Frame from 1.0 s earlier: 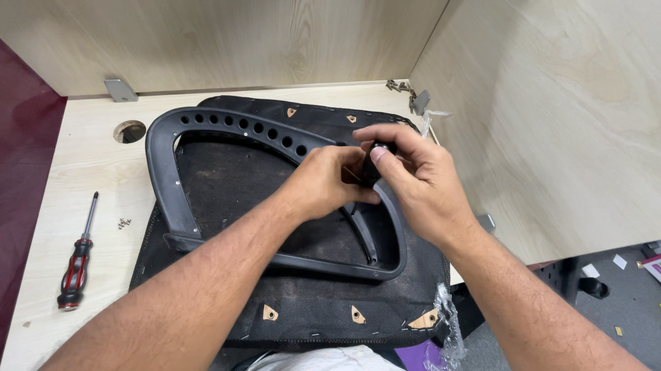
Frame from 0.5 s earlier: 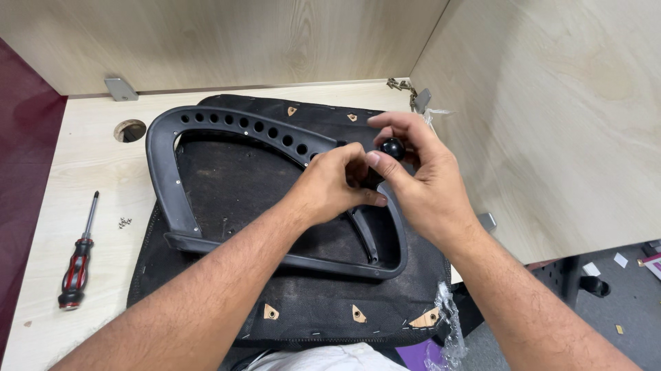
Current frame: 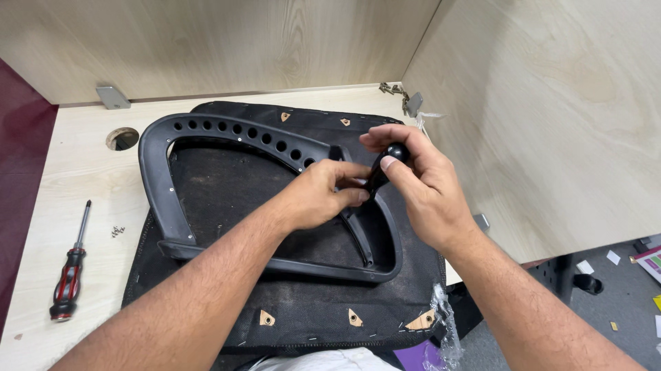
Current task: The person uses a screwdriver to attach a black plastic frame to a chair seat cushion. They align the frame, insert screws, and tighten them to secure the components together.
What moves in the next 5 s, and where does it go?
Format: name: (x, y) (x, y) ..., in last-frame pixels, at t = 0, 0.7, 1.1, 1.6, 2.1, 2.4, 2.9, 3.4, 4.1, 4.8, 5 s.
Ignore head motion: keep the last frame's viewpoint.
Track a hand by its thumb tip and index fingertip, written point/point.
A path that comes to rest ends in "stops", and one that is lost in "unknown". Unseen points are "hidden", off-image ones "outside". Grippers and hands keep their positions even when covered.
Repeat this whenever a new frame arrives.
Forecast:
left hand: (375, 201)/(384, 174) (377, 197)/(380, 170) (365, 202)/(366, 182) (374, 208)/(372, 183) (370, 203)/(364, 184) (370, 203)/(375, 182) (370, 204)/(365, 188) (367, 202)/(358, 184) (373, 204)/(368, 185) (369, 201)/(372, 178) (371, 203)/(361, 184)
right hand: (382, 162)/(372, 132) (376, 160)/(373, 134) (375, 163)/(370, 139) (380, 161)/(373, 142) (378, 162)/(375, 139) (381, 161)/(372, 139) (377, 164)/(374, 137) (366, 167)/(365, 139) (387, 169)/(379, 136) (377, 165)/(386, 138) (376, 171)/(379, 140)

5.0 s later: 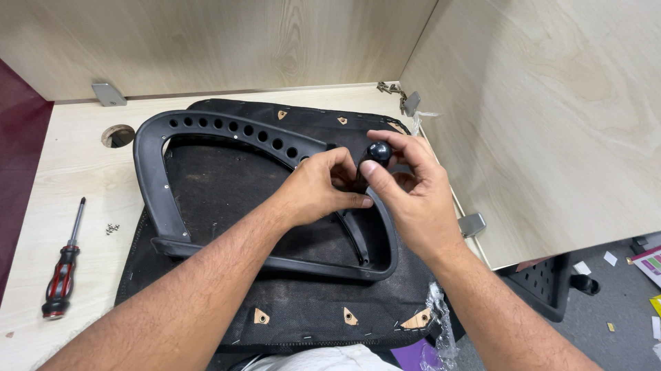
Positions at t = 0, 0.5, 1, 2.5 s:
black-handled screwdriver: (366, 170) (371, 167) (375, 175) (384, 182)
left hand: (368, 203)/(358, 183) (368, 200)/(362, 178) (367, 200)/(371, 180) (332, 216)/(328, 207)
right hand: (373, 170)/(376, 139) (380, 157)/(382, 131) (379, 159)/(376, 137) (384, 167)/(393, 147)

